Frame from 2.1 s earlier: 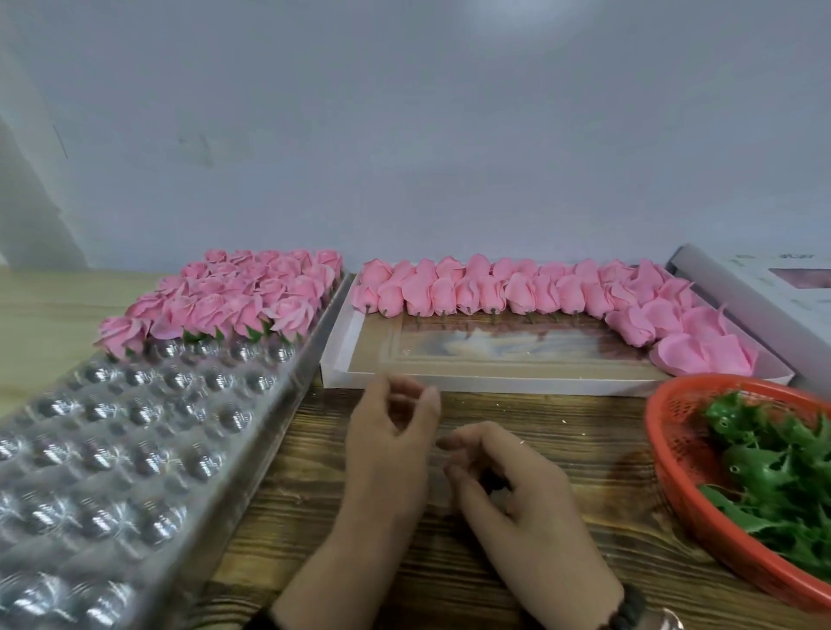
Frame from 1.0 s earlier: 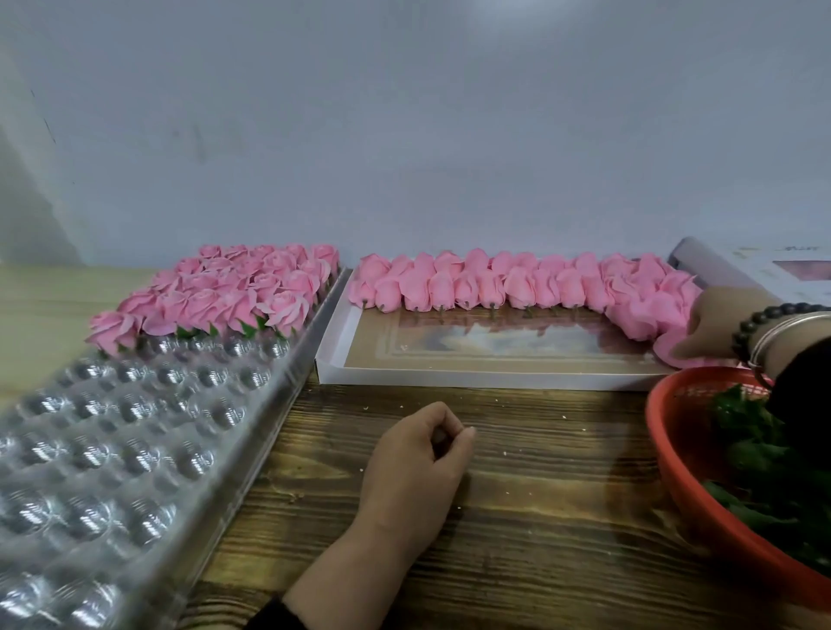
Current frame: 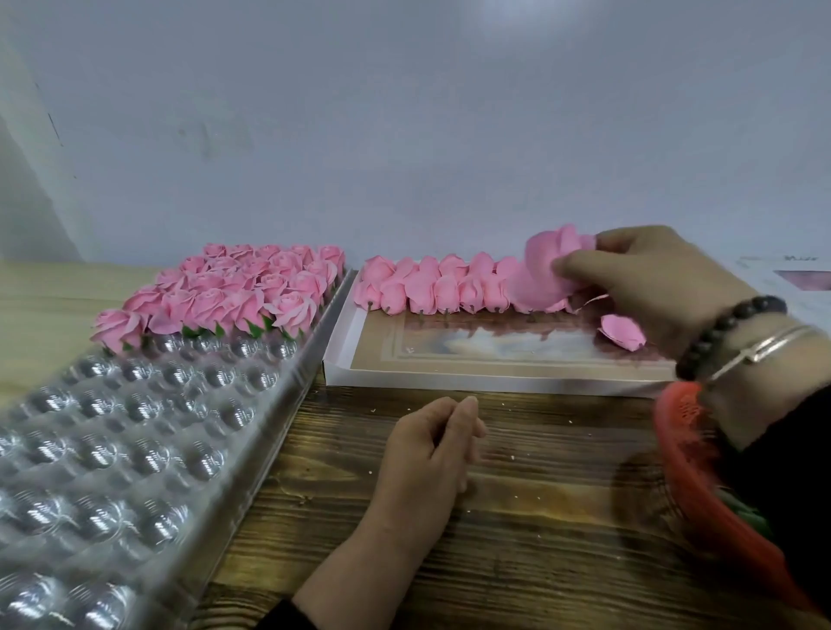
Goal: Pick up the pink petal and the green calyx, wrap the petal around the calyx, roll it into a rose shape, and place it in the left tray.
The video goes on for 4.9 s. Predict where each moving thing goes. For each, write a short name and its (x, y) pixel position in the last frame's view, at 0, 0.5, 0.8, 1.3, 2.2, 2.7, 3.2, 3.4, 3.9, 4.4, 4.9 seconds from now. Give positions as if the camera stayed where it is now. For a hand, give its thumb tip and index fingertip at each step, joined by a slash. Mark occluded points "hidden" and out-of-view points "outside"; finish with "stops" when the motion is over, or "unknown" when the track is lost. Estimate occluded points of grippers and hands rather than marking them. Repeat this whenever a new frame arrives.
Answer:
pink rose petal head: (552, 264) (491, 385) (472, 412) (440, 408) (434, 420) (429, 425) (412, 406) (451, 426) (472, 421) (442, 421) (426, 411)
left hand: (480, 400)/(492, 435) (487, 399)/(516, 391) (534, 435)/(499, 397) (480, 416)/(470, 386) (459, 397)/(447, 365) (459, 398)/(447, 366) (474, 398)/(436, 354) (502, 429)/(453, 316) (519, 463)/(475, 369) (507, 428)/(495, 442) (479, 390)/(493, 398)
right hand: (554, 267)/(556, 283) (478, 408)/(472, 402) (462, 448)/(474, 418) (446, 464)/(429, 386) (425, 450)/(442, 442) (418, 466)/(436, 431) (454, 420)/(465, 427) (446, 442)/(441, 402) (470, 419)/(475, 411) (463, 412)/(449, 390) (434, 453)/(446, 422)

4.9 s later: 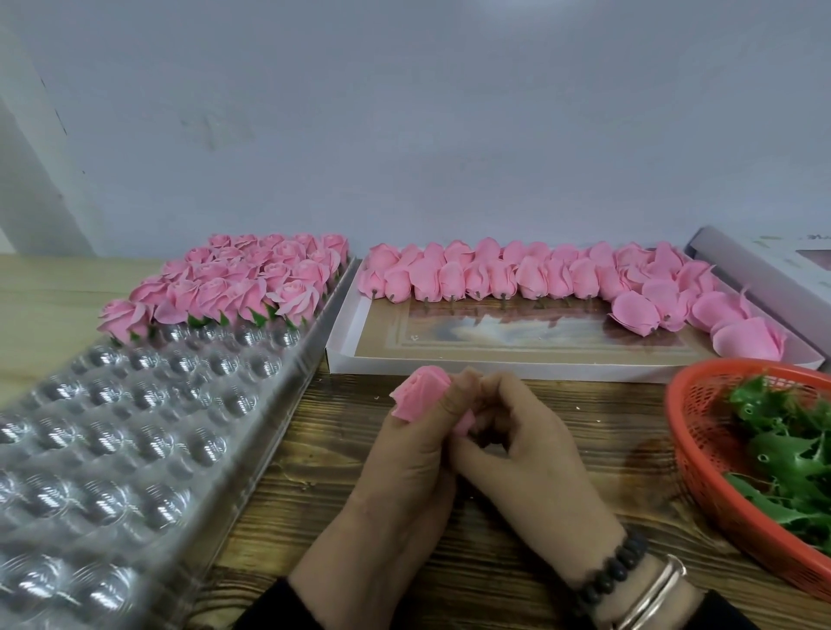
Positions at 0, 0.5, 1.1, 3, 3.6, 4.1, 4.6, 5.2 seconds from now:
pink rose petal head: (426, 396) (411, 392) (464, 432) (457, 436) (461, 435) (480, 415) (497, 380) (481, 393)
green calyx: hidden hidden hidden hidden hidden (482, 343) (414, 386) (444, 391)
left hand: (480, 374)/(496, 383) (471, 381)/(464, 402) (501, 465)/(447, 316) unknown
right hand: (435, 439)/(448, 407) (463, 404)/(461, 391) (448, 461)/(430, 419) (457, 433)/(465, 428) (461, 430)/(470, 423) (478, 406)/(489, 414) (504, 387)/(513, 386) (481, 400)/(489, 394)

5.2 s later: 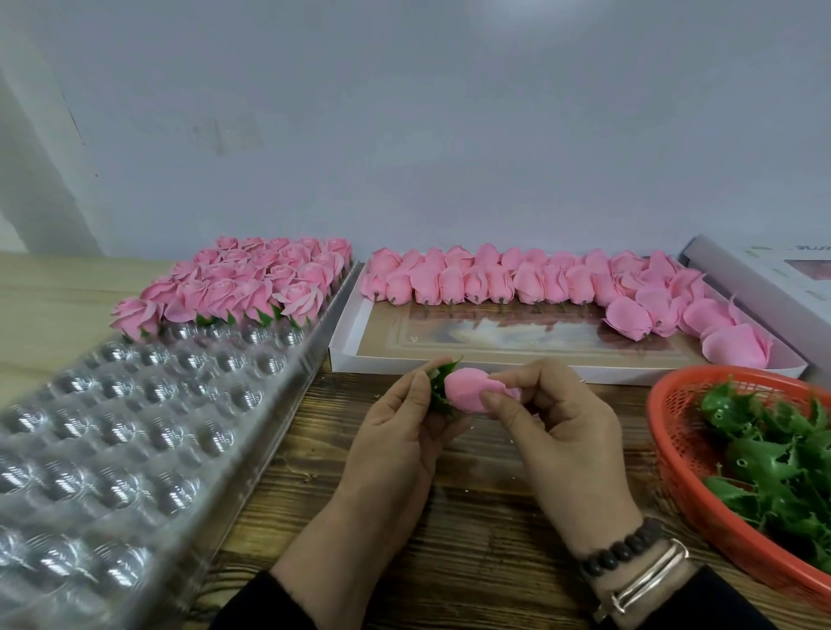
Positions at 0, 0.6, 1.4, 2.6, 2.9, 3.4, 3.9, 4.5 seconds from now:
pink rose petal head: (476, 390) (477, 399) (458, 430) (403, 395) (412, 393) (413, 391) (456, 420) (472, 408)
green calyx: (441, 388) (456, 405) hidden (440, 425) (452, 423) hidden hidden (445, 421)
left hand: (429, 374)/(458, 361) (455, 391)/(486, 373) (478, 426)/(469, 427) (455, 371)/(479, 378) (466, 382)/(492, 378) (481, 383)/(493, 381) (486, 445)/(455, 320) (493, 455)/(475, 407)
right hand: (477, 397)/(484, 390) (475, 404)/(478, 403) (441, 425)/(447, 438) (416, 451)/(438, 391) (421, 438)/(438, 420) (421, 438)/(425, 438) (437, 437)/(421, 389) (470, 405)/(473, 397)

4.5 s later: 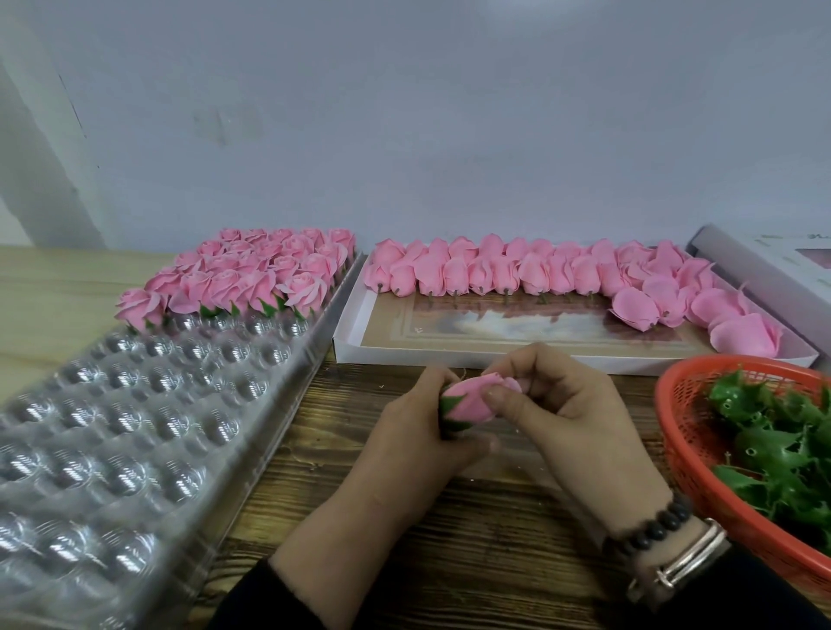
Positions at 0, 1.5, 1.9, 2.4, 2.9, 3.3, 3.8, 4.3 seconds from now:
pink rose petal head: (478, 397) (469, 421) (468, 418) (477, 416) (487, 414) (489, 433) (494, 423) (486, 427)
left hand: (499, 444)/(480, 397) (511, 450)/(504, 430) (500, 450)/(505, 455) (511, 421)/(533, 413) (518, 416)/(530, 430) (526, 432)/(531, 443) (529, 435)/(543, 440) (529, 425)/(540, 436)
right hand: (475, 393)/(479, 386) (452, 422)/(455, 417) (440, 424)/(442, 422) (454, 388)/(416, 389) (440, 425)/(425, 369) (486, 365)/(441, 357) (428, 434)/(425, 396) (481, 373)/(433, 368)

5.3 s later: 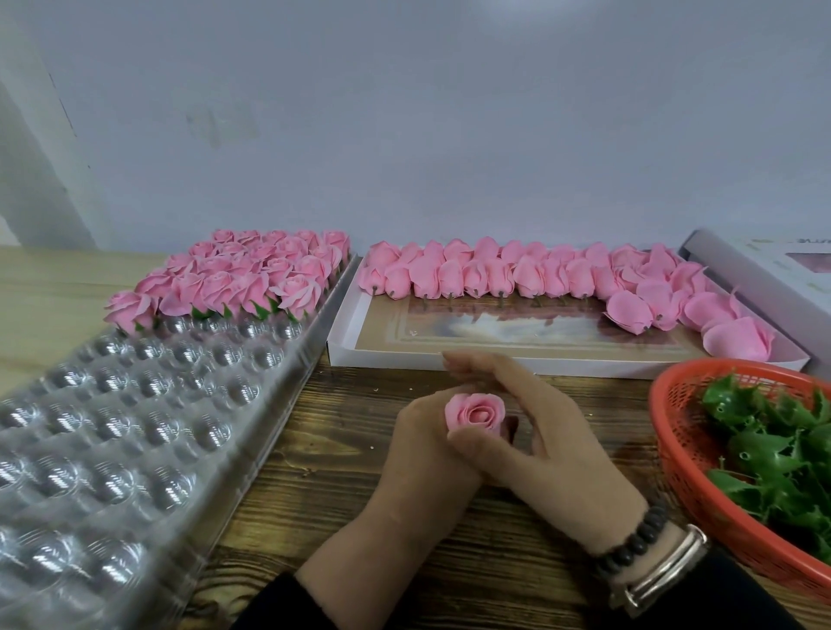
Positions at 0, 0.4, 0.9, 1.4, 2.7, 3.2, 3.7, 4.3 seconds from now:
pink rose petal head: (475, 414) (470, 414) (465, 413) (459, 413) hidden (489, 433) (484, 427) (478, 420)
left hand: (515, 419)/(520, 435) (487, 431)/(507, 410) (504, 480)/(532, 477) (509, 424)/(511, 422) (490, 401)/(516, 408) (523, 457)/(530, 450) (512, 420)/(527, 404) (512, 426)/(521, 421)
right hand: (449, 431)/(436, 355) (460, 396)/(418, 398) (435, 420)/(394, 429) (434, 468)/(430, 363) (444, 391)/(410, 371) (432, 429)/(400, 377) (449, 390)/(409, 388) (441, 441)/(430, 355)

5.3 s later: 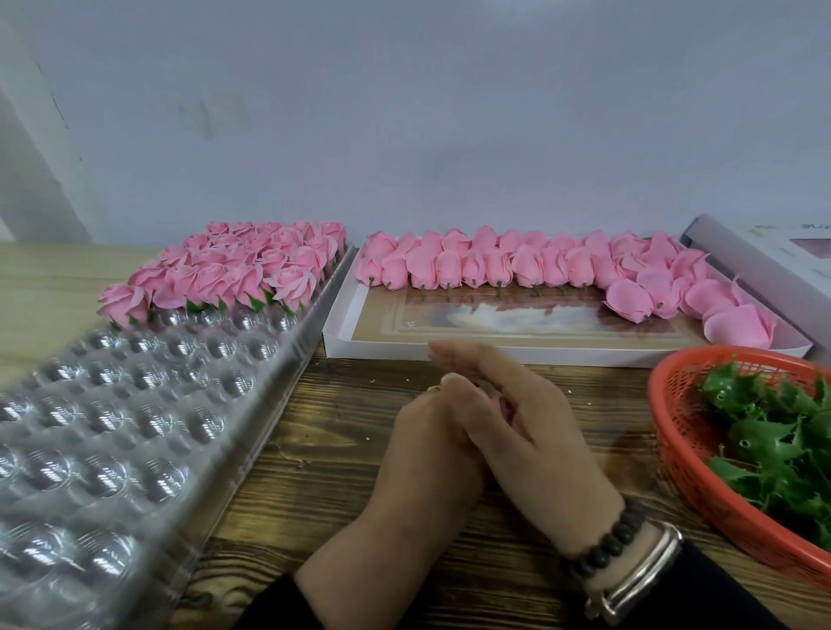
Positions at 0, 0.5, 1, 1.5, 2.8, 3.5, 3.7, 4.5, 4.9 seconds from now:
pink rose petal head: (500, 407) (500, 412) (500, 418) (443, 395) (480, 390) (424, 343) (305, 229) (151, 287) (163, 297)
left hand: (501, 404)/(523, 429) (525, 465)/(532, 461) (509, 430)/(528, 420) (497, 420)/(494, 401) (487, 417)/(476, 366) (454, 353)/(436, 334) (341, 240)/(304, 210) (180, 302)/(145, 289) (179, 317)/(152, 307)
right hand: (445, 384)/(417, 347) (435, 401)/(400, 410) (442, 392)/(412, 370) (439, 426)/(443, 337) (461, 406)/(461, 380) (488, 366)/(476, 343) (478, 378)/(458, 355) (453, 396)/(446, 372) (446, 407)/(442, 374)

